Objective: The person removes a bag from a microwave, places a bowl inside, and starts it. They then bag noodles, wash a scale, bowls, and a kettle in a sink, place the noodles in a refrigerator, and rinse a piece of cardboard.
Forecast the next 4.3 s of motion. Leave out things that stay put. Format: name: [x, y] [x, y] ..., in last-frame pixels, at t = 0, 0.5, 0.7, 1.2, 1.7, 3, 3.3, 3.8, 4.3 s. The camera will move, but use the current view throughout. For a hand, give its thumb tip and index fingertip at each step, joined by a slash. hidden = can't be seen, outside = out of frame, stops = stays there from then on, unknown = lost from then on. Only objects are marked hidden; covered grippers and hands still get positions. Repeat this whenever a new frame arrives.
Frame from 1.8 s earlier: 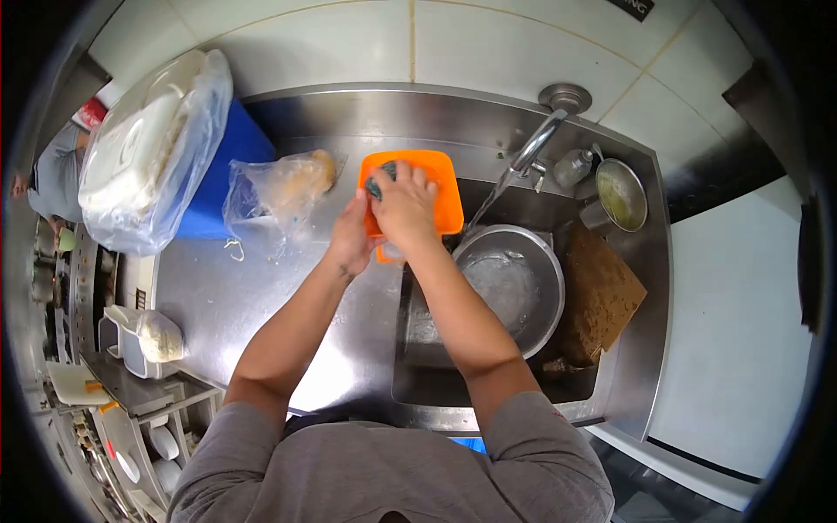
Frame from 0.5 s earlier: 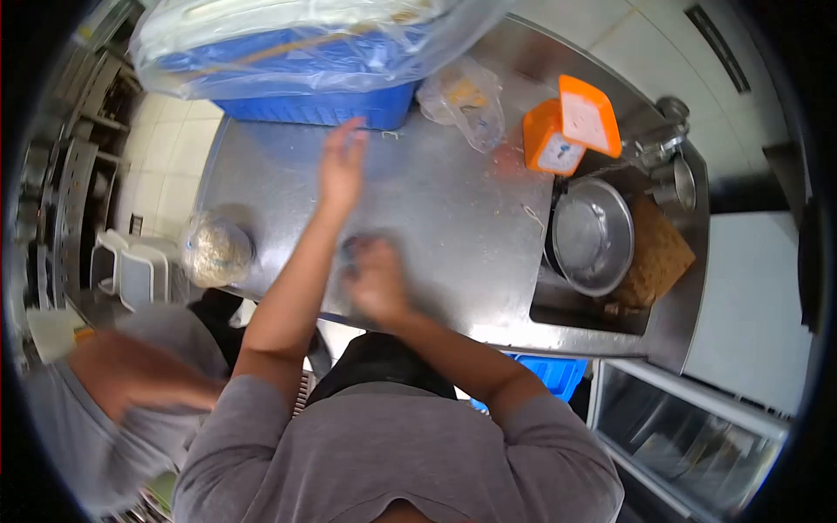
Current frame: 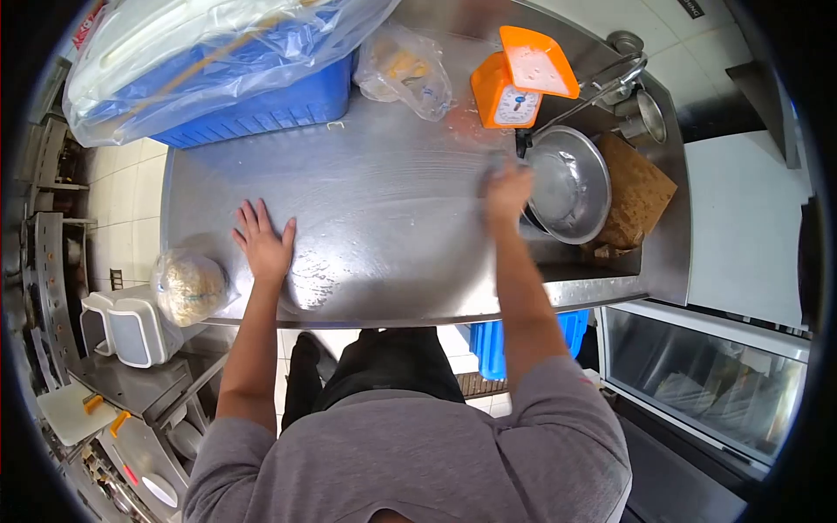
orange kitchen scale: [521, 82] [521, 82] [521, 82] [521, 82] [521, 82] [577, 124] [589, 116] [564, 90] [544, 100]
green scouring sponge: [494, 179] [339, 280] [446, 210] [501, 219] hidden [651, 116] stops
left hand: [296, 218]/[265, 195] [375, 131]/[374, 124] [354, 242]/[332, 208] [452, 142]/[440, 125] [505, 172]/[506, 152] [587, 104]/[588, 83] [603, 132]/[607, 110] [585, 85]/[578, 85] [564, 76]/[559, 76]
right hand: [492, 171]/[506, 152] [366, 285]/[358, 275] [465, 216]/[459, 212] [521, 223]/[527, 198] [546, 187]/[550, 181] [620, 110]/[610, 106] [626, 110]/[622, 108] [615, 86]/[617, 78] [601, 86]/[594, 86]

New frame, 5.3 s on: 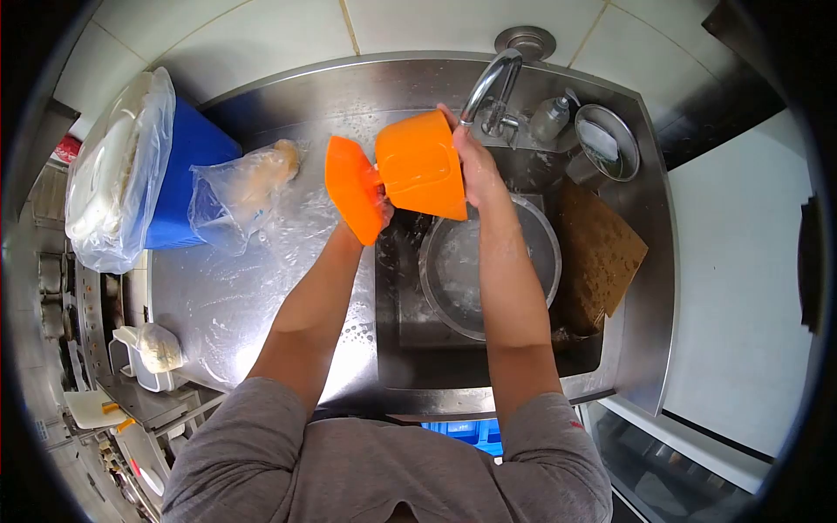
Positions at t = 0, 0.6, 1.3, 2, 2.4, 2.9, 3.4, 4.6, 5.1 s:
orange kitchen scale: [403, 173] [464, 190] [457, 158] [436, 169] [324, 114] [342, 126] stops
left hand: [368, 164]/[382, 162] [494, 176]/[482, 149] [445, 136]/[442, 127] [409, 164]/[418, 164] [317, 120]/[320, 110] [485, 191]/[471, 152] [350, 208]/[328, 207] unknown
right hand: [456, 128]/[443, 115] [515, 205]/[489, 179] [505, 181]/[493, 167] [498, 166]/[489, 157] [420, 117]/[416, 130] [431, 115]/[430, 116] [447, 159]/[441, 154] unknown

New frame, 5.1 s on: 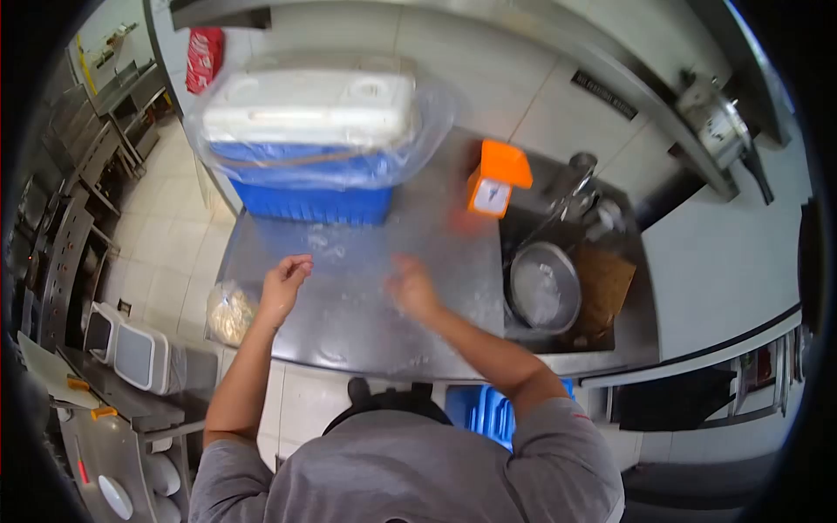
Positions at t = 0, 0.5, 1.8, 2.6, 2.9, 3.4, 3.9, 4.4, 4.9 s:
left hand: [307, 258]/[310, 253] [385, 352]/[371, 314] [501, 265]/[501, 251] [553, 201]/[546, 202] [559, 207]/[561, 215] [533, 227]/[531, 219] [454, 194]/[445, 178] [501, 268]/[502, 257] [362, 295]/[351, 280]
right hand: [384, 278]/[390, 252] [489, 284]/[496, 271] [555, 221]/[550, 220] [556, 201]/[554, 201] [555, 202]/[545, 198] [542, 216]/[539, 211] [535, 247]/[531, 243] [518, 265]/[519, 254] [445, 273]/[452, 251]

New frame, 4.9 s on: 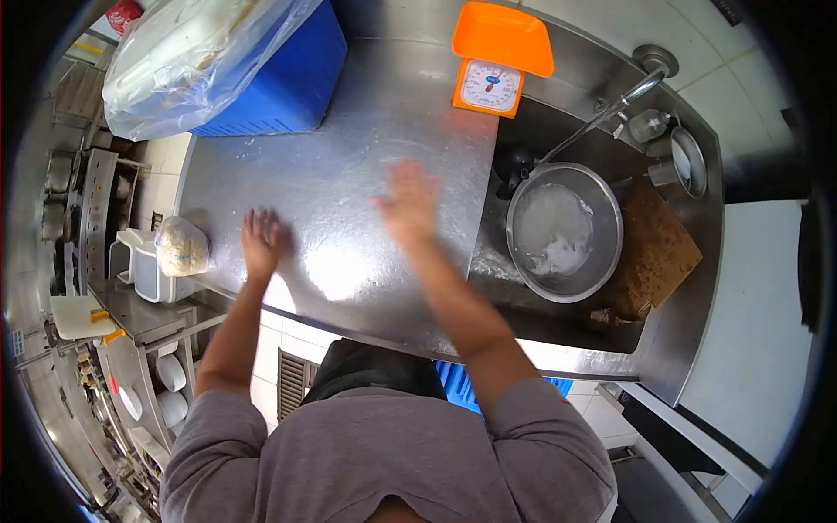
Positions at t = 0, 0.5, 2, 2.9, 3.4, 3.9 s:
large steel basin: [564, 231] [564, 231] [671, 231] [541, 183] [539, 175] [552, 182]
left hand: [277, 225]/[266, 208] [558, 163]/[566, 170] [551, 220]/[541, 209] [481, 146]/[483, 128] [475, 128]/[477, 112] [492, 134]/[494, 121]
right hand: [380, 200]/[396, 168] [598, 95]/[592, 98] [673, 279]/[676, 273] [513, 161]/[536, 134] [538, 127]/[533, 130] [553, 124]/[548, 126]

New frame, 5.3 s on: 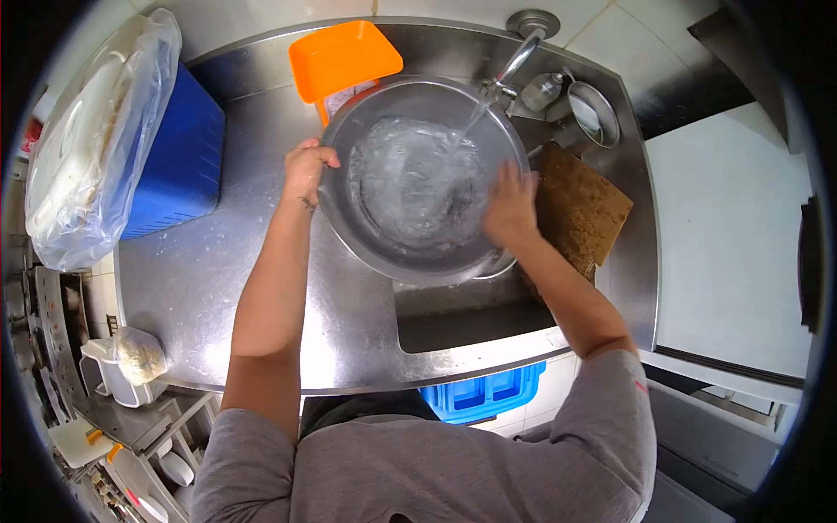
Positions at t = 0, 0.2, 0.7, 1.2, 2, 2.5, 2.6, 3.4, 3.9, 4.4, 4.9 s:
large steel basin: [424, 180] [431, 181] [504, 202] [232, 181] [288, 241] [293, 246] [283, 245] stops
smaller steel bowl: [497, 267] [497, 267] [497, 267] [472, 222] [561, 212] [478, 164] [462, 159] [589, 300] [300, 251] [291, 248] [291, 248]
small clear bag of noodles: [139, 356] [139, 356] [139, 356] [139, 356] [139, 356] [139, 356] [139, 356] [139, 356] [134, 362] [155, 337] [174, 352]
left hand: [335, 156]/[326, 149] [346, 161]/[339, 152] [472, 192]/[475, 185] [259, 200]/[265, 187] [221, 290]/[216, 283] [205, 248]/[196, 229] [217, 247]/[209, 228] [173, 348]/[167, 337] [124, 395]/[116, 388] [126, 342]/[127, 339] [195, 388]/[178, 375]
right hand: [478, 214]/[487, 190] [527, 169]/[531, 159] [559, 300]/[564, 279] [509, 244]/[509, 249] [598, 199]/[591, 181] [532, 226]/[540, 204] [518, 227]/[529, 205] [651, 349]/[689, 311] [376, 288]/[399, 255] [410, 431]/[415, 420] [414, 510]/[417, 503]

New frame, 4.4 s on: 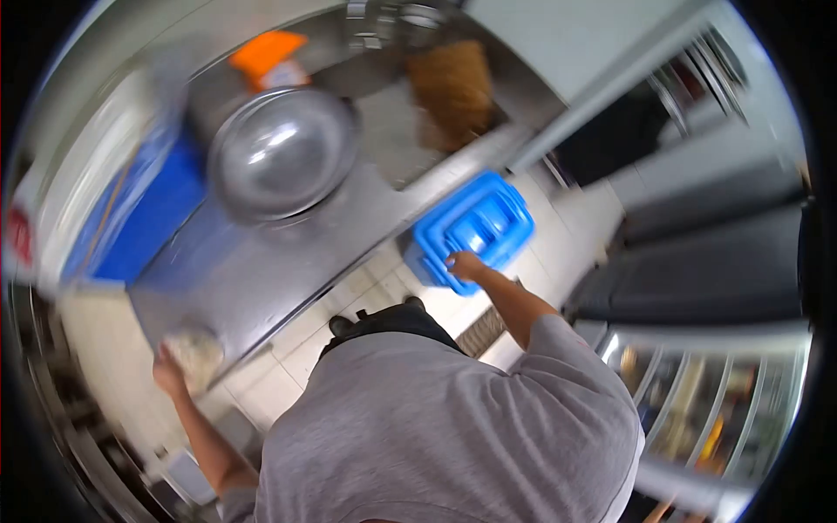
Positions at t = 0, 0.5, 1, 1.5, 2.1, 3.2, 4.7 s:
small clear bag of noodles: [192, 357] [215, 330] [520, 266] [571, 233] [638, 238] [645, 247] hidden
glass refrigerator door: [706, 408] [706, 408] [706, 408] [737, 377] [720, 374] [656, 460] [608, 448]
left hand: [163, 339]/[164, 348] [243, 312]/[223, 315] [562, 262]/[555, 256] [607, 235]/[605, 225] [663, 238]/[661, 233] [671, 242]/[670, 243] [624, 374]/[625, 381]
right hand: [449, 269]/[447, 261] [523, 385]/[520, 379] [614, 365]/[614, 366] [744, 316]/[747, 319] [744, 326]/[746, 329] [780, 273]/[781, 288] [611, 421]/[611, 421]

